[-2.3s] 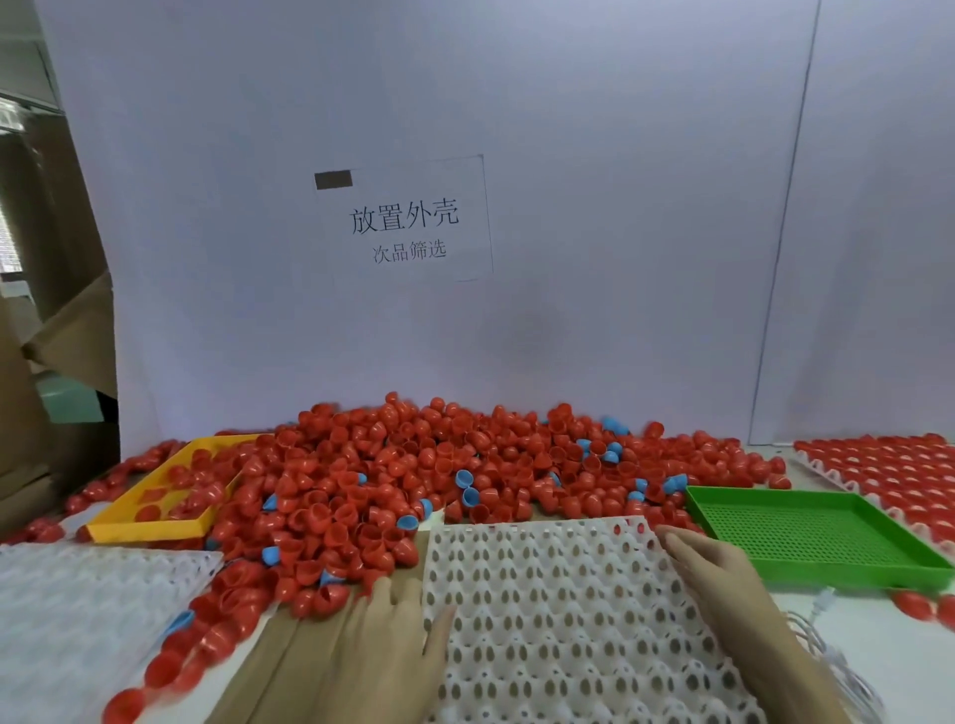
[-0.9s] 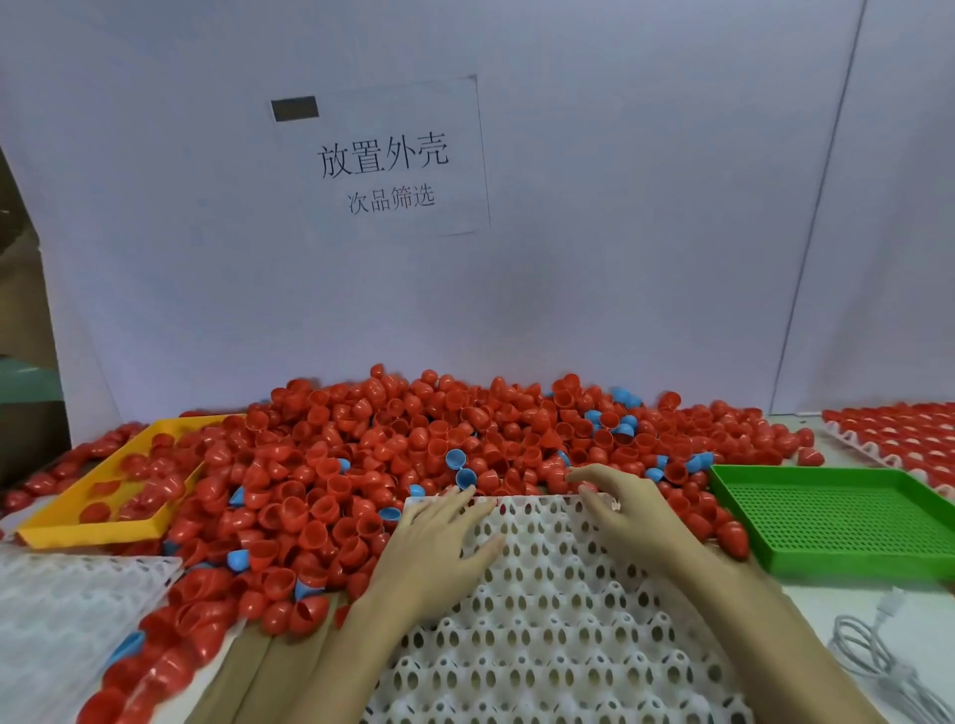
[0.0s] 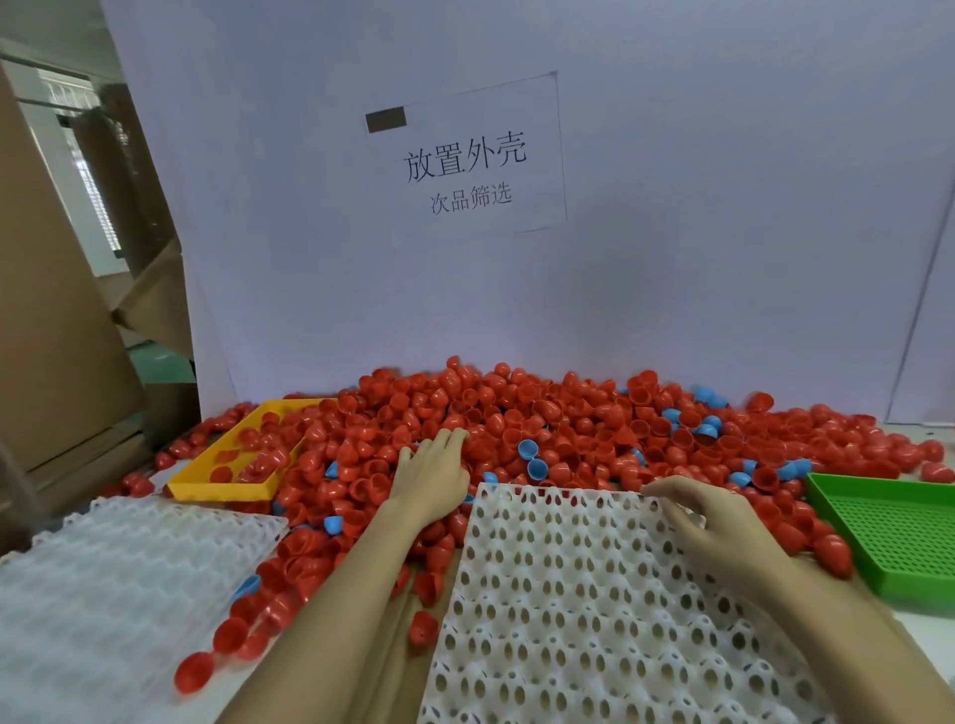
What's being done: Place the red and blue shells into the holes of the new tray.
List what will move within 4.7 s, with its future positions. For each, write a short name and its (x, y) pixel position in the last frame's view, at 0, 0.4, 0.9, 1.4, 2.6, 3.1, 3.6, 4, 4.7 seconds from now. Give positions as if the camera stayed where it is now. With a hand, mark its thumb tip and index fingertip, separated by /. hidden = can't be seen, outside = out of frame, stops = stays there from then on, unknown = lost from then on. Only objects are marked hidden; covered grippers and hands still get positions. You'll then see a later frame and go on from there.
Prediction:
red hinged plastic shell: hidden hidden hidden (583, 493) (582, 521) (605, 513) (511, 481) (487, 490) (487, 494)
left hand: (457, 463)/(463, 431) (453, 456)/(457, 437) (448, 454)/(437, 408) (558, 486)/(574, 483) (557, 490)/(593, 511) (578, 517)/(586, 551) (613, 579)/(610, 611) stops
right hand: (664, 502)/(640, 491) (665, 503)/(639, 494) (665, 505)/(641, 498) (656, 487)/(635, 461) (596, 527)/(575, 502) (622, 527)/(605, 509) (523, 473)/(515, 471) (493, 479)/(492, 473) (492, 473)/(495, 480)

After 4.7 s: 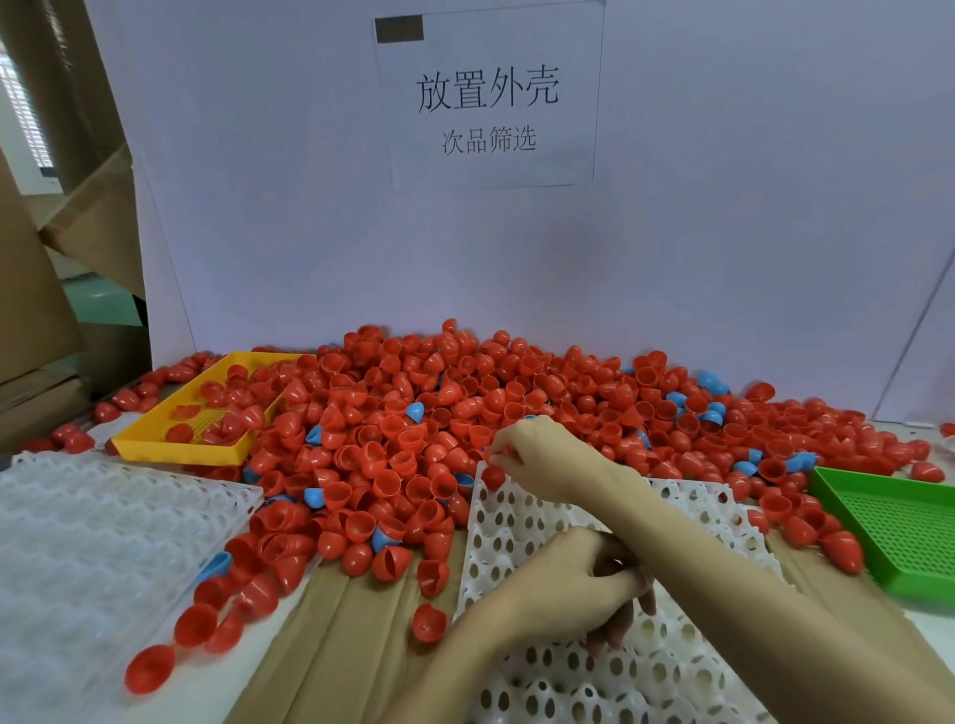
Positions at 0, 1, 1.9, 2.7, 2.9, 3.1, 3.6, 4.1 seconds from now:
red hinged plastic shell: (494, 472) (522, 468) stops
red hinged plastic shell: hidden hidden (628, 426) (641, 491) (638, 505) (629, 506) (615, 539) (625, 497)
left hand: (637, 571)/(642, 609) (614, 488)/(630, 503) (637, 444)/(637, 411) (623, 479)/(645, 496) (617, 475)/(660, 519) (609, 475)/(640, 526) (599, 463)/(611, 557) (583, 543)/(567, 514)
right hand: (498, 449)/(498, 456) (691, 480)/(666, 490) (695, 470)/(672, 475) (654, 496)/(640, 483) (654, 491)/(640, 507) (653, 489)/(631, 481) (628, 544)/(623, 522) (628, 489)/(628, 484)

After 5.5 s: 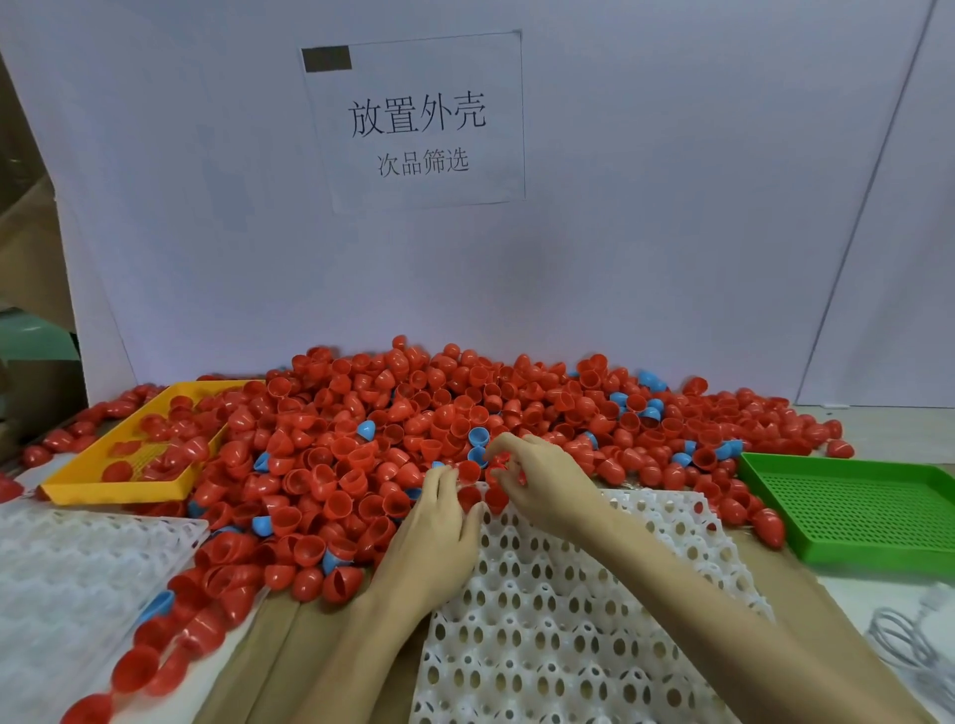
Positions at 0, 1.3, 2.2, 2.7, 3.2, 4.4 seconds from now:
red hinged plastic shell: hidden hidden hidden (629, 449) (592, 451) (551, 503)
left hand: (479, 497)/(460, 457) (447, 460)/(427, 442) (508, 504)/(502, 479) (572, 594)/(573, 545) (548, 565)/(545, 531) (532, 481)/(553, 488)
right hand: (497, 465)/(487, 451) (480, 466)/(473, 464) (568, 429)/(549, 423) (634, 458)/(623, 444) (599, 457)/(593, 436) (583, 493)/(566, 501)

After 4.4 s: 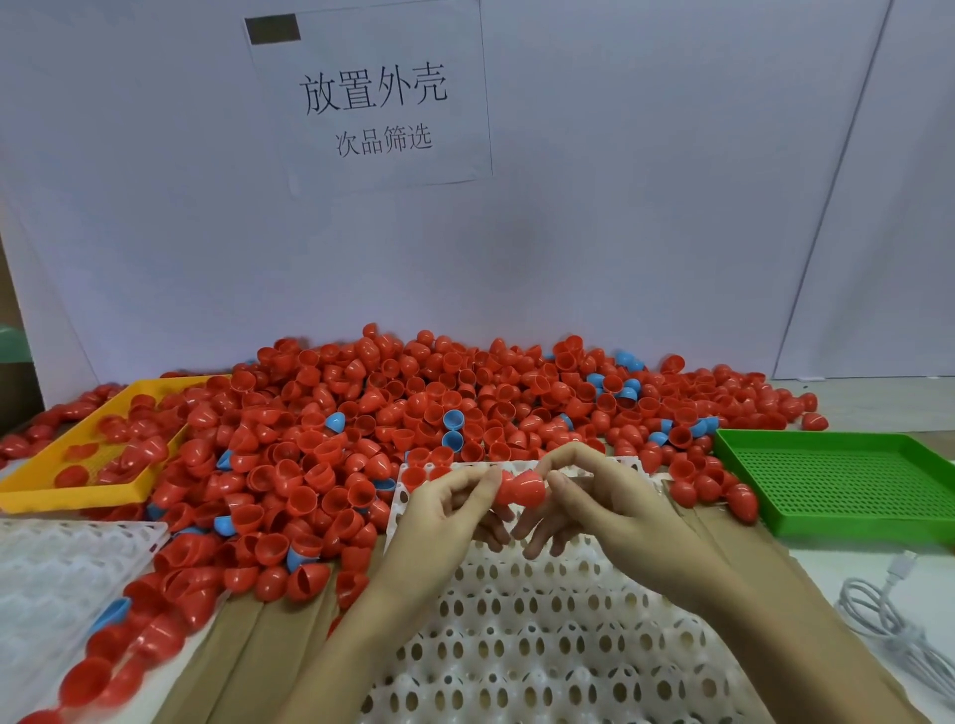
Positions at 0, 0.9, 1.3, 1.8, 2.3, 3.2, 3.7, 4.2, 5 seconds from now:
red hinged plastic shell: (518, 490) (479, 456) (473, 473) stops
red hinged plastic shell: hidden hidden hidden hidden hidden (445, 400) (552, 488) (553, 516) hidden
red hinged plastic shell: hidden hidden hidden hidden hidden (439, 389) (543, 457) (551, 477) (552, 485)
left hand: (498, 468)/(521, 474) (517, 527)/(510, 496) (517, 526)/(511, 502) (519, 528)/(514, 493) (516, 509)/(514, 485) (420, 400)/(430, 375) (531, 478)/(536, 458) (531, 498)/(544, 476) (532, 498)/(533, 481)
right hand: (548, 479)/(533, 487) (492, 445)/(485, 441) (472, 457)/(470, 453) (571, 469)/(560, 478) (592, 461)/(577, 470) (595, 457)/(581, 469) (572, 466)/(551, 447) (560, 483)/(548, 470) (566, 482)/(543, 460)

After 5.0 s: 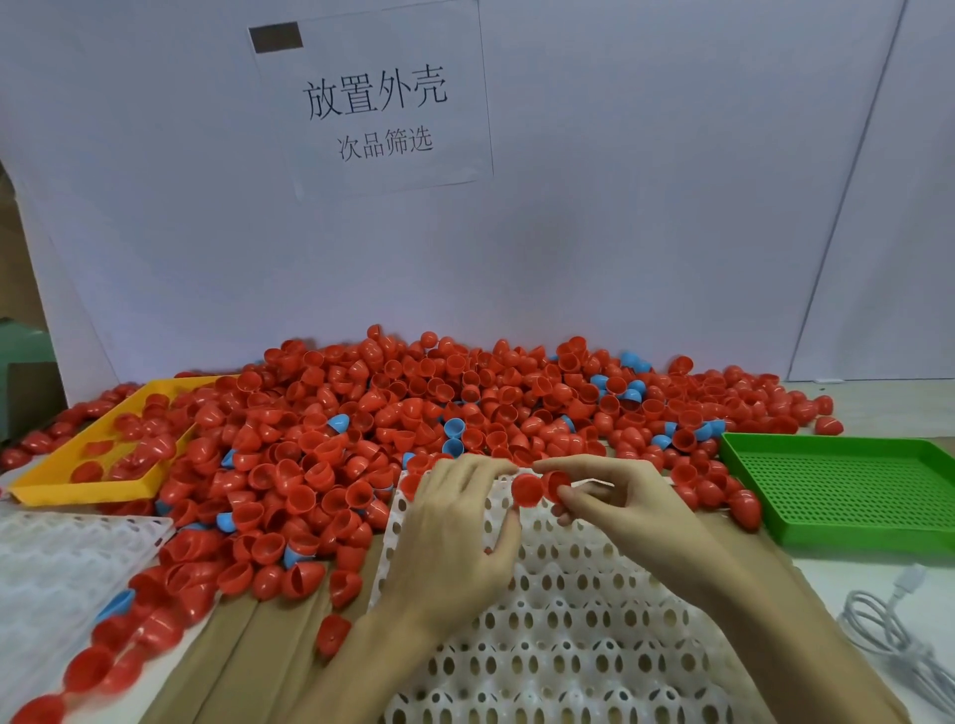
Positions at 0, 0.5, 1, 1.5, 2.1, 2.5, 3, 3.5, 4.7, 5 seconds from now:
red hinged plastic shell: hidden hidden (476, 571) (476, 571) (494, 511) (499, 498) (512, 483) (513, 477) (500, 483) (501, 478)
red hinged plastic shell: (542, 488) (532, 495) (496, 488) hidden hidden hidden hidden hidden hidden hidden
left hand: (521, 501)/(523, 484) (521, 505)/(530, 492) (519, 489)/(512, 478) (365, 419)/(350, 395) (508, 530)/(512, 506) (488, 464)/(505, 475) (512, 478)/(502, 458) (515, 489)/(494, 457) (519, 536)/(508, 517) (519, 528)/(507, 518)
right hand: (556, 486)/(533, 463) (552, 490)/(530, 460) (554, 484)/(537, 432) (559, 490)/(533, 475) (542, 505)/(521, 489) (523, 534)/(508, 473) (545, 484)/(523, 480) (550, 489)/(525, 450) (499, 470)/(497, 464) (487, 424)/(481, 423)

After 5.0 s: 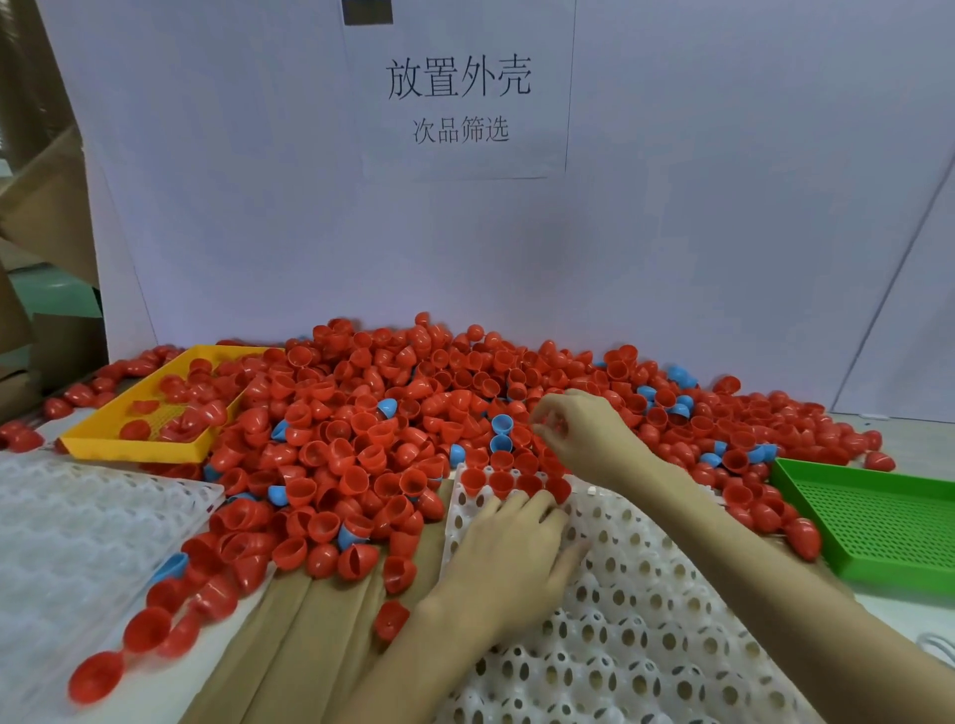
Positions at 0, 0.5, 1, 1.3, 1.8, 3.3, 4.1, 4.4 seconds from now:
blue hinged plastic shell: (501, 434) (503, 415) (584, 485) (602, 480) (631, 468) (619, 487) (586, 482) (589, 480)
left hand: (581, 532)/(562, 521) (579, 534)/(564, 520) (597, 509)/(566, 469) (597, 498)/(595, 469) (590, 474)/(601, 446) (559, 476)/(586, 532) (541, 479)/(528, 527) (546, 486)/(530, 531)
right hand: (543, 424)/(536, 423) (517, 410)/(512, 405) (594, 484)/(576, 478) (620, 473)/(602, 476) (628, 484)/(617, 470) (618, 494)/(617, 488) (584, 474)/(581, 470) (577, 433)/(568, 423)

